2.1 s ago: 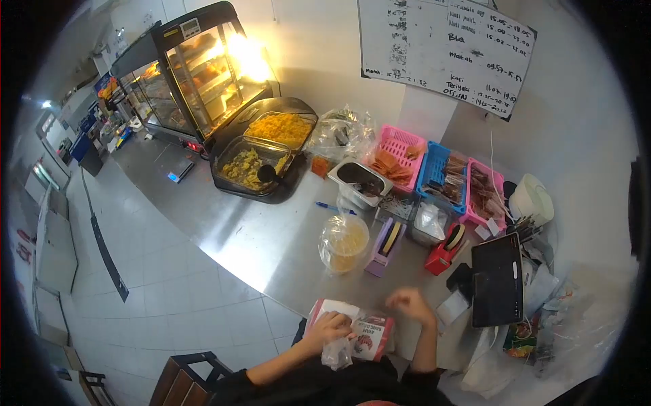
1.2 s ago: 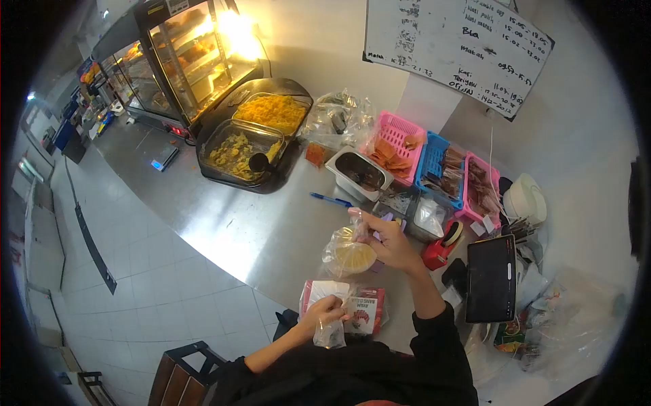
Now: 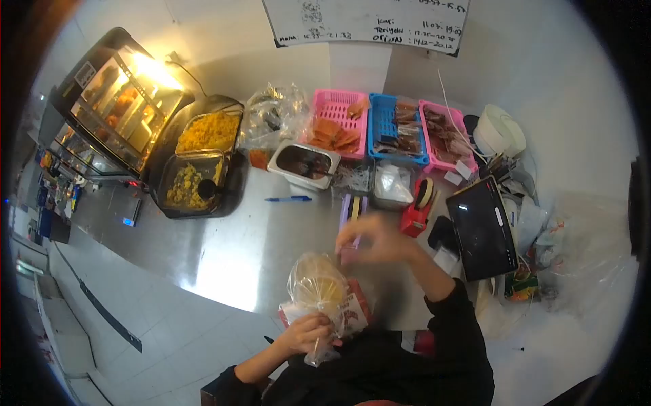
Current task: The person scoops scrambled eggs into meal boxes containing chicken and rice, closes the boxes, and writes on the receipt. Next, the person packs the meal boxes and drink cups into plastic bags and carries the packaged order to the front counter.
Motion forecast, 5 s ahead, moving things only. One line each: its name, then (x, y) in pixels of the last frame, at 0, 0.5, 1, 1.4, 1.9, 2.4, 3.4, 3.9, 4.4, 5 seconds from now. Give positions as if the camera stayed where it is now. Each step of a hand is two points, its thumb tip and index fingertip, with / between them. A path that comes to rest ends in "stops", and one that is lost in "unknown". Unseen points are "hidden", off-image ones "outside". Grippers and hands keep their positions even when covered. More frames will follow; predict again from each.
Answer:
plastic bag of yellow drink cups: (317, 284) (316, 280) (314, 274) (312, 275) (310, 277) (307, 279) (307, 276) stops
small twist tie: hidden hidden (367, 167) (329, 306) hidden hidden hidden hidden hidden hidden
left hand: (338, 339)/(332, 333) (324, 339)/(345, 325) (335, 332)/(338, 311) (333, 324)/(323, 325) (326, 333)/(319, 329) (317, 316)/(307, 316) (301, 328)/(286, 317) (301, 326)/(287, 314) (301, 326)/(289, 311) (304, 330)/(288, 315)
right hand: (351, 254)/(346, 246) (351, 173)/(349, 172) (374, 178)/(371, 173) (334, 314)/(329, 308) (324, 329)/(319, 322) (329, 335)/(323, 334) (317, 328)/(308, 326) stops

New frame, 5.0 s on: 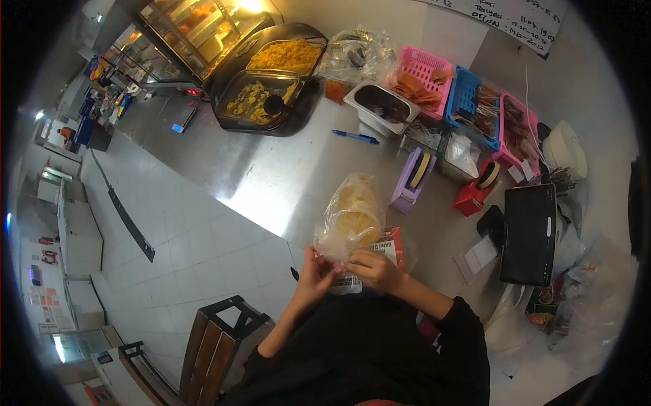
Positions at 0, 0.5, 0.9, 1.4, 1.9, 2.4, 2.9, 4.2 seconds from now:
plastic bag of red and white meal boxes: (364, 260) (363, 257) (350, 254) (417, 347) (365, 403) outside outside outside
plastic bag of yellow drink cups: (355, 213) (354, 209) (368, 200) (472, 285) outside outside outside outside
left hand: (338, 269)/(327, 248) (327, 288)/(330, 279) (328, 162)/(332, 163) (413, 197)/(415, 203) (418, 197)/(412, 177) (379, 228)/(373, 200) outside/(347, 405) outside
right hand: (352, 271)/(349, 266) (347, 265)/(348, 251) (374, 237)/(379, 227) (480, 358)/(495, 349) outside outside outside unknown

